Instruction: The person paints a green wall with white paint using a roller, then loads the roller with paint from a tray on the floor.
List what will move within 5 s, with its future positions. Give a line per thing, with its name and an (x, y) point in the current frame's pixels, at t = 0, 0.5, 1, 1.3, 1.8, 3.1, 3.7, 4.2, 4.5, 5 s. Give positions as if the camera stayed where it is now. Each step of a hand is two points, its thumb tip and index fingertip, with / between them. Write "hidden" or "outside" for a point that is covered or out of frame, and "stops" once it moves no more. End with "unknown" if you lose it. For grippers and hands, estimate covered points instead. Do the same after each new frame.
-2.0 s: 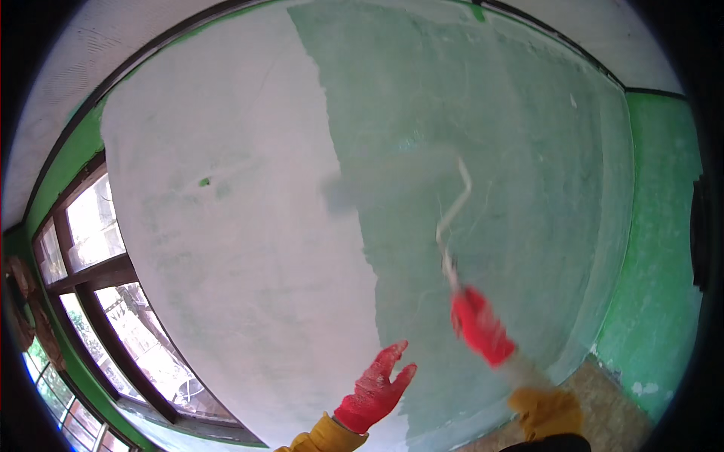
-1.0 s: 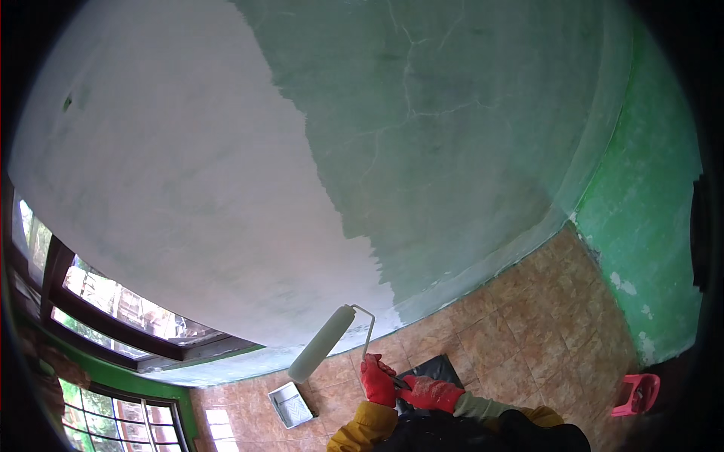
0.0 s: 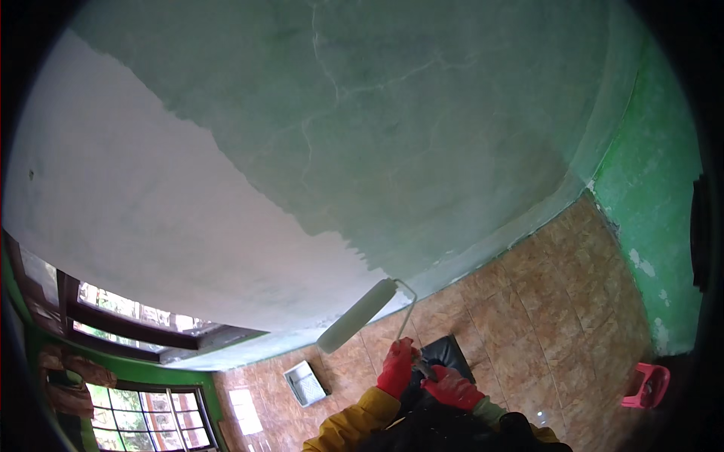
paint roller: (359, 315) (469, 312) (494, 314) (489, 334) (486, 347) (445, 347) (439, 354) (377, 356) (316, 381) (298, 374)
wooden stool with black padded seat: (443, 362) (443, 362) (443, 362) (443, 362) (443, 362) (389, 386) (389, 384) (396, 387) stops
left hand: (406, 340)/(412, 343) (385, 365)/(388, 371) (373, 354)/(373, 359) (378, 370)/(379, 372) (370, 401)/(370, 402) (362, 397)/(371, 397) (362, 397)/(364, 397) (339, 443)/(339, 445) (316, 449)/(315, 450) (280, 413)/(283, 413)
right hand: (422, 382)/(428, 377) (478, 373)/(481, 377) (480, 363)/(479, 369) (470, 374)/(467, 374) (466, 376)/(465, 373) (434, 386)/(437, 386) (430, 385)/(433, 386) (394, 403)/(394, 401) (341, 410)/(345, 408) (312, 396)/(317, 395)

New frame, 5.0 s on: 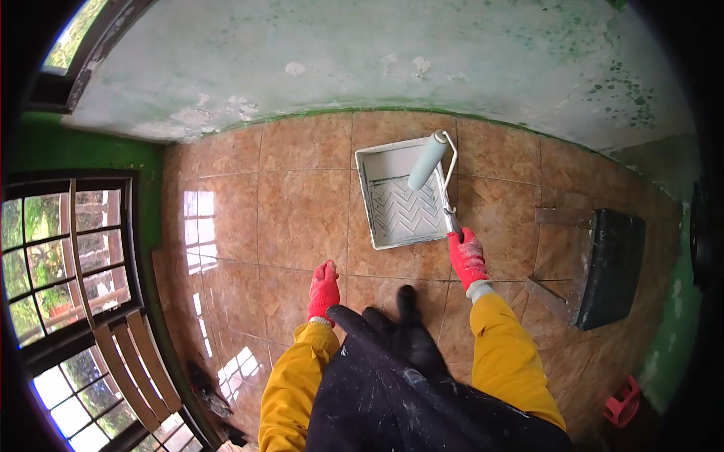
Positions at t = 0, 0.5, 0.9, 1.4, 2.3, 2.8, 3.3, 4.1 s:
paint roller: (428, 162) (420, 147) (411, 143) (412, 154) (396, 166) (402, 176) (404, 192) (410, 218)
left hand: (331, 265)/(332, 264) (346, 242)/(346, 242) (343, 231)/(344, 234) (356, 218)/(351, 215) (373, 204)/(374, 204) (372, 198)/(373, 198) (360, 170)/(362, 171) (362, 165)/(363, 163)
right hand: (453, 232)/(459, 233) (442, 211)/(450, 209) (426, 214)/(438, 210) (427, 230)/(439, 224) (407, 236)/(414, 237) (415, 234)/(413, 237) (420, 255)/(414, 254) (425, 290)/(429, 279)

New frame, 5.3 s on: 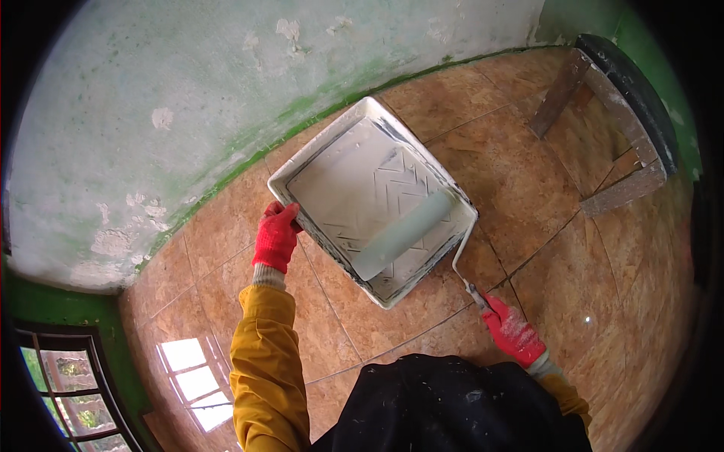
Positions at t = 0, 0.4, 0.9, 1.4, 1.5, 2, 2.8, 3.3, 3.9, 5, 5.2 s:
paint roller: (404, 235) (374, 202) (367, 189) (400, 231) (402, 233) (374, 202) (382, 222) (346, 193) (329, 182) (330, 194) (329, 190)
white paint tray: (372, 201) (370, 203) (374, 203) (373, 204) (373, 204) (373, 206) (370, 214) (368, 215) (361, 217) stops
left hand: (294, 203)/(295, 203) (292, 206)/(292, 206) (294, 202)/(296, 203) (295, 203)/(297, 202) (295, 204)/(297, 203) (295, 209)/(296, 207) (297, 216)/(300, 215) (331, 252)/(328, 254) (344, 265)/(341, 264) (336, 265)/(332, 258) (337, 265)/(333, 258)
right hand: (485, 313)/(485, 295) (458, 283)/(457, 264) (449, 273)/(448, 256) (483, 313)/(483, 293) (485, 315)/(485, 294) (462, 282)/(460, 263) (474, 289)/(466, 265) (424, 249)/(417, 227) (396, 229)/(392, 212) (398, 245)/(394, 225) (389, 242)/(388, 224)

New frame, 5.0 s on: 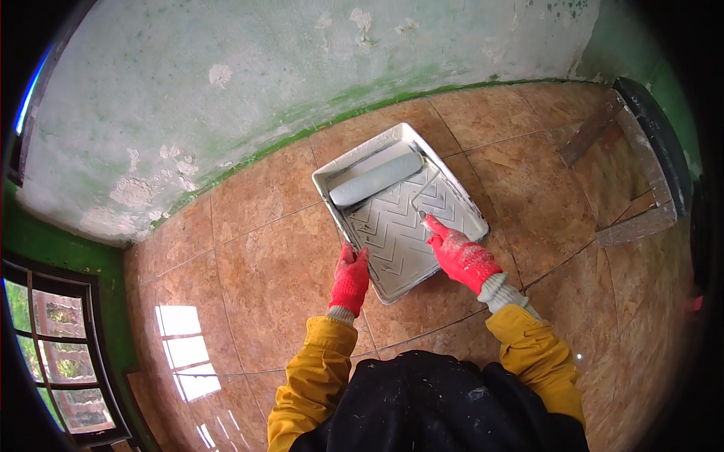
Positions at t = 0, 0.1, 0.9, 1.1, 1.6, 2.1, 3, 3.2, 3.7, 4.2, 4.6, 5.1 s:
paint roller: (377, 180) (376, 175) (370, 168) (373, 176) (383, 187) (364, 158) (359, 157) (366, 167) (375, 180) (366, 171) (362, 167) (366, 179)
left hand: (366, 250)/(362, 243) (368, 250)/(363, 243) (363, 249)/(357, 242) (361, 249)/(355, 243) (361, 248)/(358, 242) (364, 250)/(349, 240) (416, 243)/(400, 232) (386, 259)/(352, 247) (377, 262)/(358, 254) (368, 264)/(354, 257) (358, 263)/(350, 257) (358, 268)/(347, 261)
right hand: (433, 238)/(431, 219) (425, 235)/(424, 218) (416, 231)/(417, 212) (422, 241)/(423, 221) (437, 258)/(436, 235) (433, 258)/(421, 253) (438, 262)/(431, 259) (432, 253)/(425, 243) (428, 250)/(431, 228) (412, 233)/(416, 212) (411, 227)/(414, 207) (417, 236)/(416, 214)

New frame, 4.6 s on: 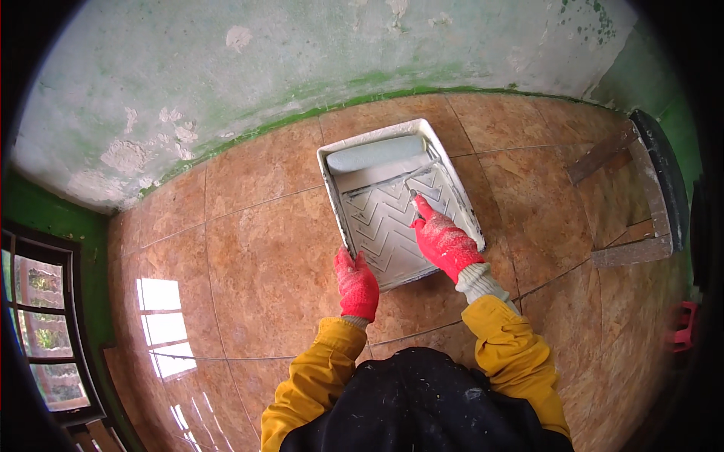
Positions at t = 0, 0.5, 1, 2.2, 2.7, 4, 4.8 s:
paint roller: (377, 155) (380, 167) (374, 164) (369, 176) (368, 164) (377, 149) (383, 138)
left hand: (359, 254)/(350, 247) (358, 259)/(346, 251) (358, 258)/(346, 251) (350, 258)/(340, 251) (351, 261)/(339, 253) (404, 254)/(397, 242) (452, 259)/(457, 262)
right hand: (420, 223)/(424, 203) (427, 232)/(426, 210) (422, 238)/(424, 216) (419, 243)/(419, 219) (405, 236)/(406, 212) (434, 268)/(429, 264) (442, 291)/(440, 253)

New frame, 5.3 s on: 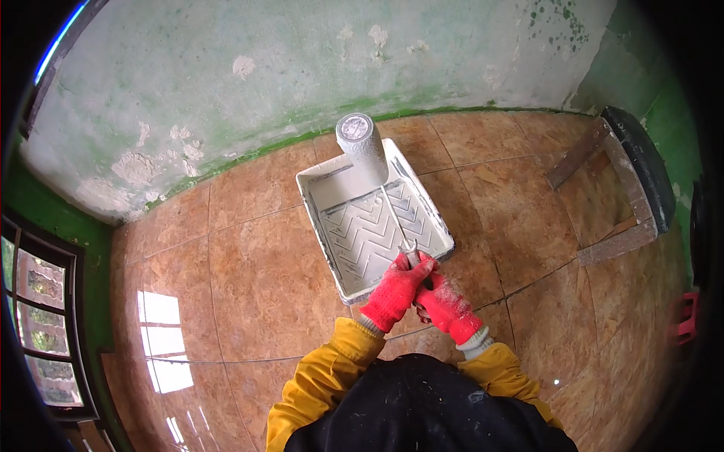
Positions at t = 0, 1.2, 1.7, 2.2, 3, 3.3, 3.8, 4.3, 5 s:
paint roller: (363, 151) (367, 159) (375, 164) (370, 173) (394, 168) (398, 164) (365, 151) (362, 176) (386, 253)
left hand: (429, 261)/(432, 264) (422, 260)/(424, 265) (422, 263)/(425, 271) (406, 258)/(411, 272) (391, 265)/(388, 264) (415, 269)/(417, 278) (421, 255)/(427, 260) (425, 272)/(428, 269) (332, 303)/(318, 293)
right hand: (411, 285)/(416, 258) (409, 285)/(408, 271) (411, 301)/(407, 294) (396, 290)/(394, 261) (403, 284)/(402, 293) (404, 278)/(406, 291) (409, 272)/(409, 263) (421, 291)/(424, 296) (462, 337)/(460, 307)

